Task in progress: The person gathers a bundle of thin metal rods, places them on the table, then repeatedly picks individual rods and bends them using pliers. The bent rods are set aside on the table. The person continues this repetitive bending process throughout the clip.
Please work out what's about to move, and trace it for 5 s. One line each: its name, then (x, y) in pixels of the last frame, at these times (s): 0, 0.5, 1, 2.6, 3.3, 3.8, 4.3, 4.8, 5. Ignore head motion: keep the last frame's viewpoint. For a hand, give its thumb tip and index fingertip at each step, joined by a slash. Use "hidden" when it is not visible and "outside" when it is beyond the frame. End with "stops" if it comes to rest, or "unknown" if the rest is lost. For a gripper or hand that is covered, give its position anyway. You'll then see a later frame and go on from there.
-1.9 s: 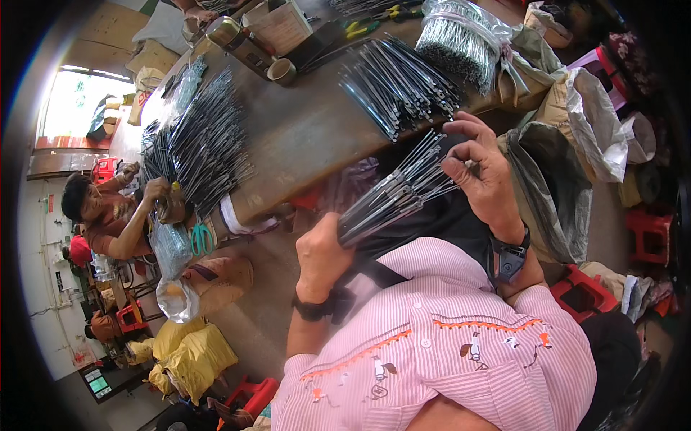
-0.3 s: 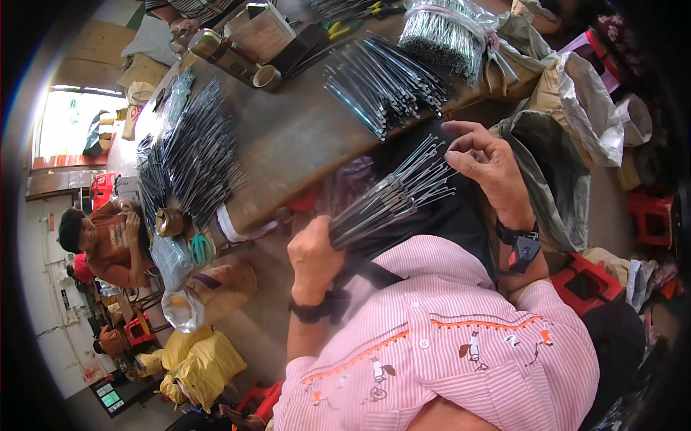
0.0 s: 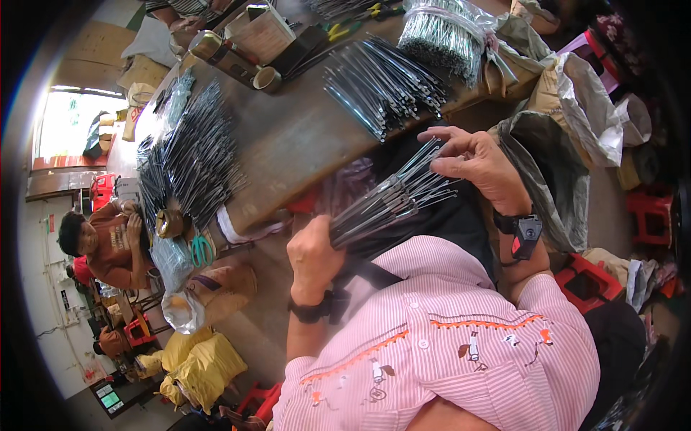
bundle of thin metal rods: (391, 200) (392, 200) (400, 206) (384, 190) stops
left hand: (340, 233)/(330, 221) (342, 234)/(333, 220) (347, 237)/(339, 220) (346, 236)/(335, 225) (350, 242)/(338, 230) stops
right hand: (439, 166)/(438, 169) (445, 158)/(441, 157) (447, 160)/(446, 163) (450, 179)/(450, 162) (431, 185)/(425, 169) (423, 192)/(422, 177) (430, 173)/(430, 164) stops

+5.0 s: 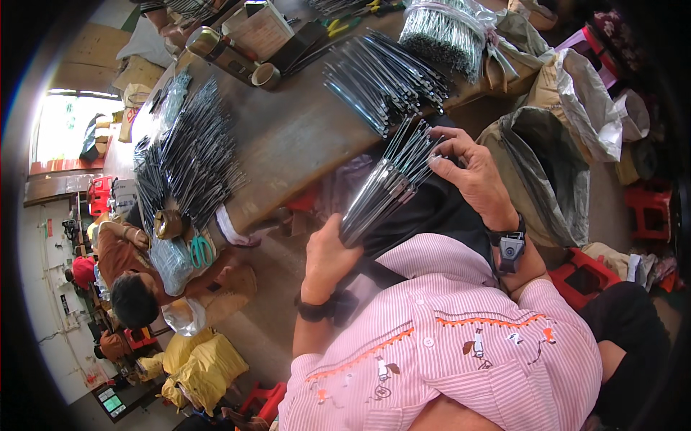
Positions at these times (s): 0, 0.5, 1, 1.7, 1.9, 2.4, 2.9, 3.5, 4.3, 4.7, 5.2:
bundle of thin metal rods: (388, 184) (387, 181) (388, 179) (390, 182) (384, 181) (383, 185) (383, 189) (389, 192) (397, 191) (400, 191) (379, 199)
left hand: (357, 240)/(344, 231) (360, 237)/(349, 225) (361, 238)/(348, 227) (365, 242)/(356, 226) (363, 244)/(354, 228) (363, 249)/(356, 236) (370, 256)/(364, 243) (377, 260)/(368, 251) (374, 270)/(371, 256) (375, 272)/(375, 260) (361, 283)/(367, 266)
right hand: (432, 164)/(431, 159) (443, 150)/(444, 139) (437, 165)/(434, 155) (444, 144)/(447, 139) (452, 140)/(449, 134) (439, 156)/(434, 154) (432, 157)/(428, 143) (448, 140)/(445, 136) (436, 154)/(430, 150) (448, 145)/(444, 139) (455, 138)/(452, 126)

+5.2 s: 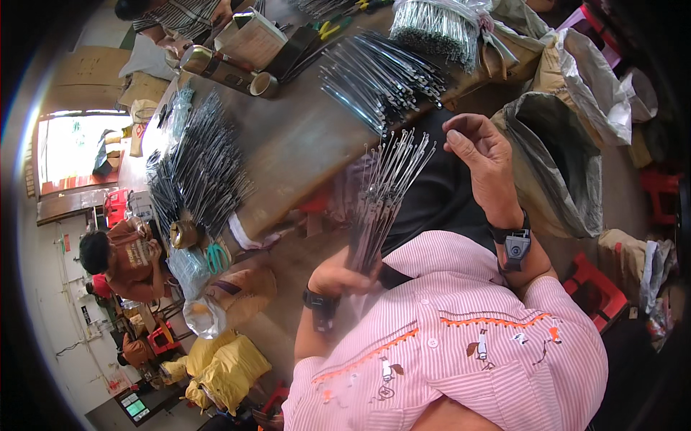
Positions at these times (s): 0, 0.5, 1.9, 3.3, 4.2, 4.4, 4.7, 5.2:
bundle of thin metal rods: (381, 200) (387, 203) (399, 202) (402, 206) (397, 200) (393, 199) (390, 204) (386, 206)
left hand: (366, 284)/(373, 267) (368, 281)/(374, 271) (372, 277)/(377, 262) (376, 275)/(380, 258) (379, 274)/(372, 267) (375, 280)/(373, 265) (368, 287)/(374, 267) (365, 287)/(373, 273)
right hand: (450, 134)/(447, 121) (436, 166)/(431, 147) (450, 144)/(445, 137) (425, 170)/(430, 164) (463, 128)/(453, 122) (455, 141)/(449, 138) (455, 147)/(446, 143) (437, 181)/(431, 160)

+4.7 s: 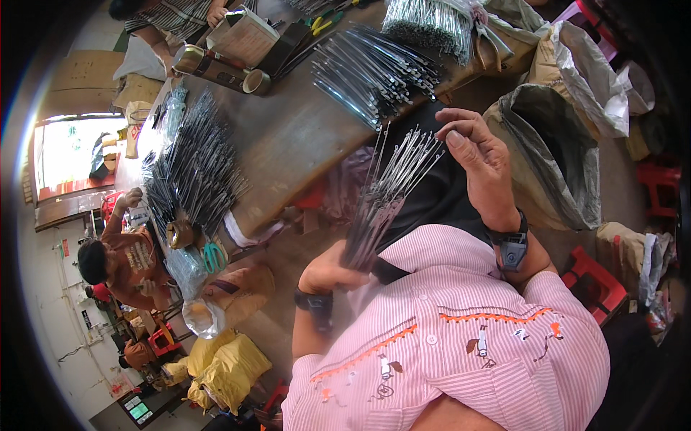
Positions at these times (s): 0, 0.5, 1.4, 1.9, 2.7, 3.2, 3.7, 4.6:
bundle of thin metal rods: (384, 198) (381, 200) (377, 199) (384, 203) (386, 204) (394, 196) (385, 198) (359, 200)
left hand: (365, 282)/(370, 263) (361, 282)/(369, 268) (358, 281)/(372, 265) (364, 279)/(377, 261) (366, 280)/(382, 258) (374, 276)/(379, 265) (366, 279)/(372, 262) (342, 286)/(357, 276)
right hand: (448, 138)/(440, 135) (431, 173)/(425, 152) (429, 151)/(426, 131) (423, 161)/(423, 145) (411, 158)/(415, 153) (426, 145)/(424, 146) (425, 149)/(426, 137) (400, 165)/(398, 157)

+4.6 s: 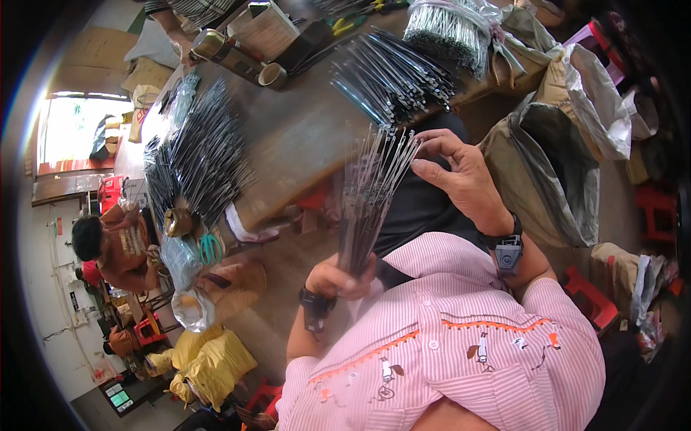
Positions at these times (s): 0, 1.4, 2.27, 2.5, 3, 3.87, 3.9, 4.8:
bundle of thin metal rods: (368, 201) (197, 208) (143, 198) (150, 189) (180, 162) (200, 140) stops
left hand: (345, 285)/(360, 277) (220, 260)/(217, 262) (168, 229)/(165, 227) (171, 223)/(162, 220) (179, 204)/(168, 202) (189, 177)/(181, 169) stops
right hand: (416, 168)/(413, 160) (378, 166)/(382, 161) (318, 154)/(314, 143) (311, 156)/(306, 135) stops

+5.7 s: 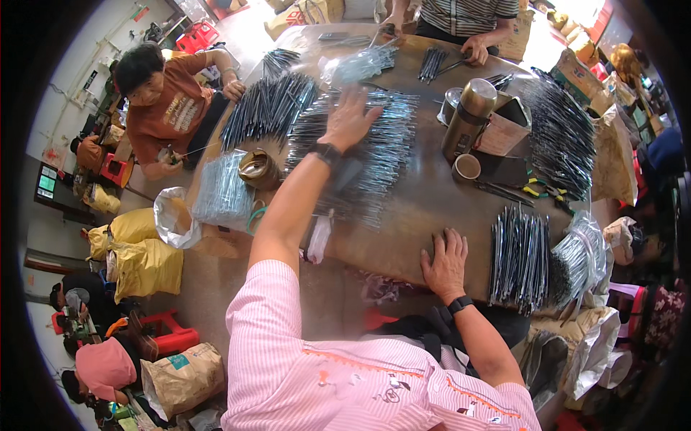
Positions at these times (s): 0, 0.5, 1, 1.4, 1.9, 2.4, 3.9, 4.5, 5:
left hand: (380, 112)/(363, 88) (388, 125)/(376, 102) (389, 120)/(374, 92) (429, 244)/(423, 195) (411, 264)/(408, 233) (273, 173)/(274, 168) (272, 136)/(295, 139) (276, 143)/(295, 139) (268, 156)/(291, 158)

